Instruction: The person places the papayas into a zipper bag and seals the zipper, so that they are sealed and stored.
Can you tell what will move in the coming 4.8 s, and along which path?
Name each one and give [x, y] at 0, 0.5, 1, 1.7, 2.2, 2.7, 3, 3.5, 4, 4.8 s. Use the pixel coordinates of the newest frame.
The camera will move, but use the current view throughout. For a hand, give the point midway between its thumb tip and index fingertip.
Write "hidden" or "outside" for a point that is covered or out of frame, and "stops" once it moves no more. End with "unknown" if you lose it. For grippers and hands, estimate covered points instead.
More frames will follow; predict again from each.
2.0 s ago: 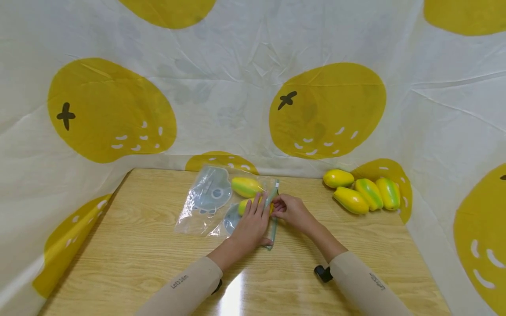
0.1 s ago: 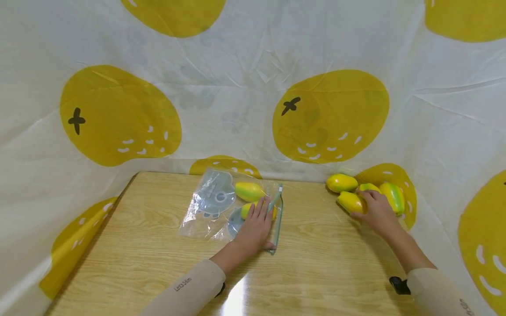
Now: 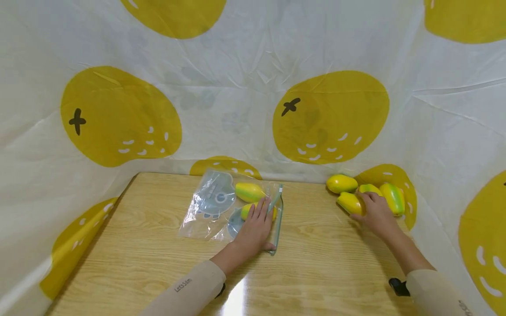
yellow-green papaya: [351, 204] [348, 207] [345, 210] [340, 212] [321, 212] [300, 212] [295, 213] [292, 214] [286, 215] [276, 217]
yellow-green papaya: [255, 212] [255, 212] [255, 212] [255, 212] [255, 212] [255, 212] [255, 212] [252, 212] [247, 212] [234, 213]
right hand: [360, 205] [359, 210] [353, 212] [350, 214] [332, 213] [310, 213] [304, 214] [301, 216] [297, 215] [285, 217]

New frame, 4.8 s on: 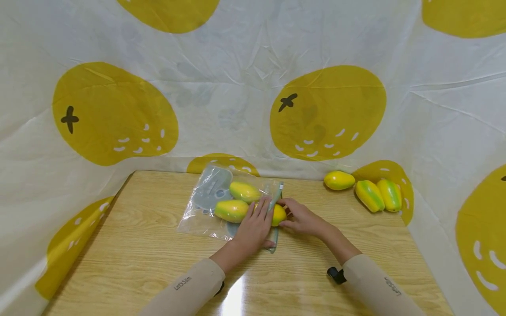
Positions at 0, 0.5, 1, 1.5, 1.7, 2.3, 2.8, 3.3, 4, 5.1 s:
yellow-green papaya: [274, 214] [271, 213] [266, 212] [263, 210] [262, 210] [259, 209] stops
yellow papaya: [339, 180] [339, 180] [339, 180] [339, 180] [339, 180] [339, 180] [339, 180] [339, 180] [336, 180] [329, 185]
right hand: [283, 214] [286, 214] [283, 216] [281, 215] [282, 214] [281, 216] [298, 211] [327, 189] [343, 179] [337, 186]

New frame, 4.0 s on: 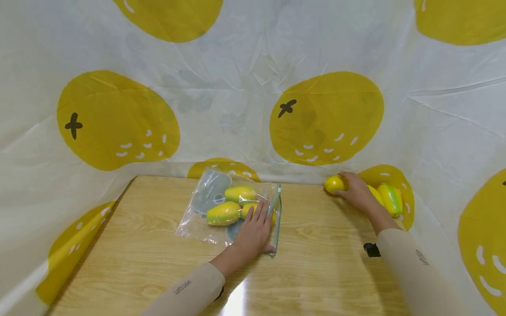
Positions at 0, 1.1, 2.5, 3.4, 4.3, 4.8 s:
yellow papaya: [336, 184] [328, 189] [316, 203] [295, 216] [289, 218] [285, 220]
right hand: [343, 183] [337, 190] [323, 203] [302, 217] [295, 219] [292, 219]

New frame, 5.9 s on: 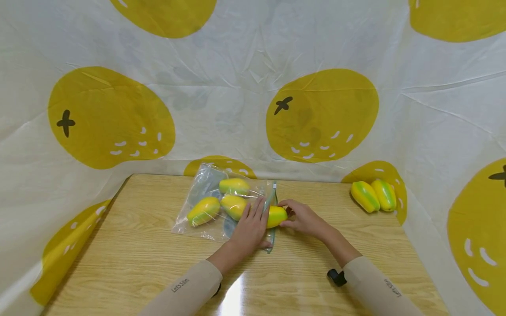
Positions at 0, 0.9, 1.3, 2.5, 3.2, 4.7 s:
yellow-green papaya: [235, 206] [231, 205] [228, 203] [222, 200] stops
yellow papaya: [273, 216] [271, 215] [266, 214] [249, 211] stops
right hand: [284, 217] [283, 215] [279, 215] [275, 216] [291, 214] [366, 188]

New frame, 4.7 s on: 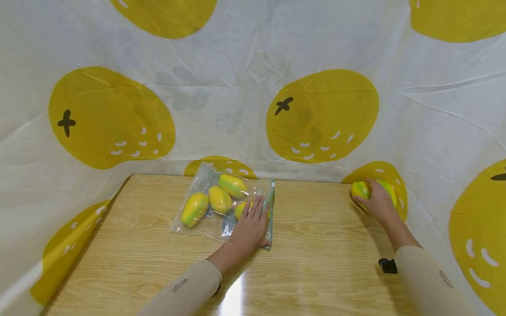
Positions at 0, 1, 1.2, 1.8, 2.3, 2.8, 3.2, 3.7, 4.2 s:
green-striped yellow papaya: [361, 192] [354, 198] [351, 200] [350, 202] [337, 200] [315, 203] [303, 205] [288, 208] [283, 209]
right hand: [367, 189] [360, 199] [358, 200] [358, 202] [344, 200] [324, 203] [311, 207] [295, 209] [290, 210]

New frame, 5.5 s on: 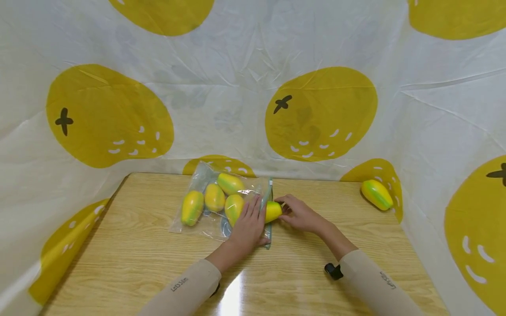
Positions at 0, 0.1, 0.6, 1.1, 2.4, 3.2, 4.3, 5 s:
yellow papaya: [234, 209] [234, 209] [230, 212] [226, 213] [222, 209] stops
green-striped yellow papaya: [270, 211] [269, 212] [266, 212] [259, 213] [247, 216] [243, 216] stops
right hand: [282, 211] [283, 211] [279, 211] [276, 216] [275, 223] [316, 212] [380, 185] [381, 193]

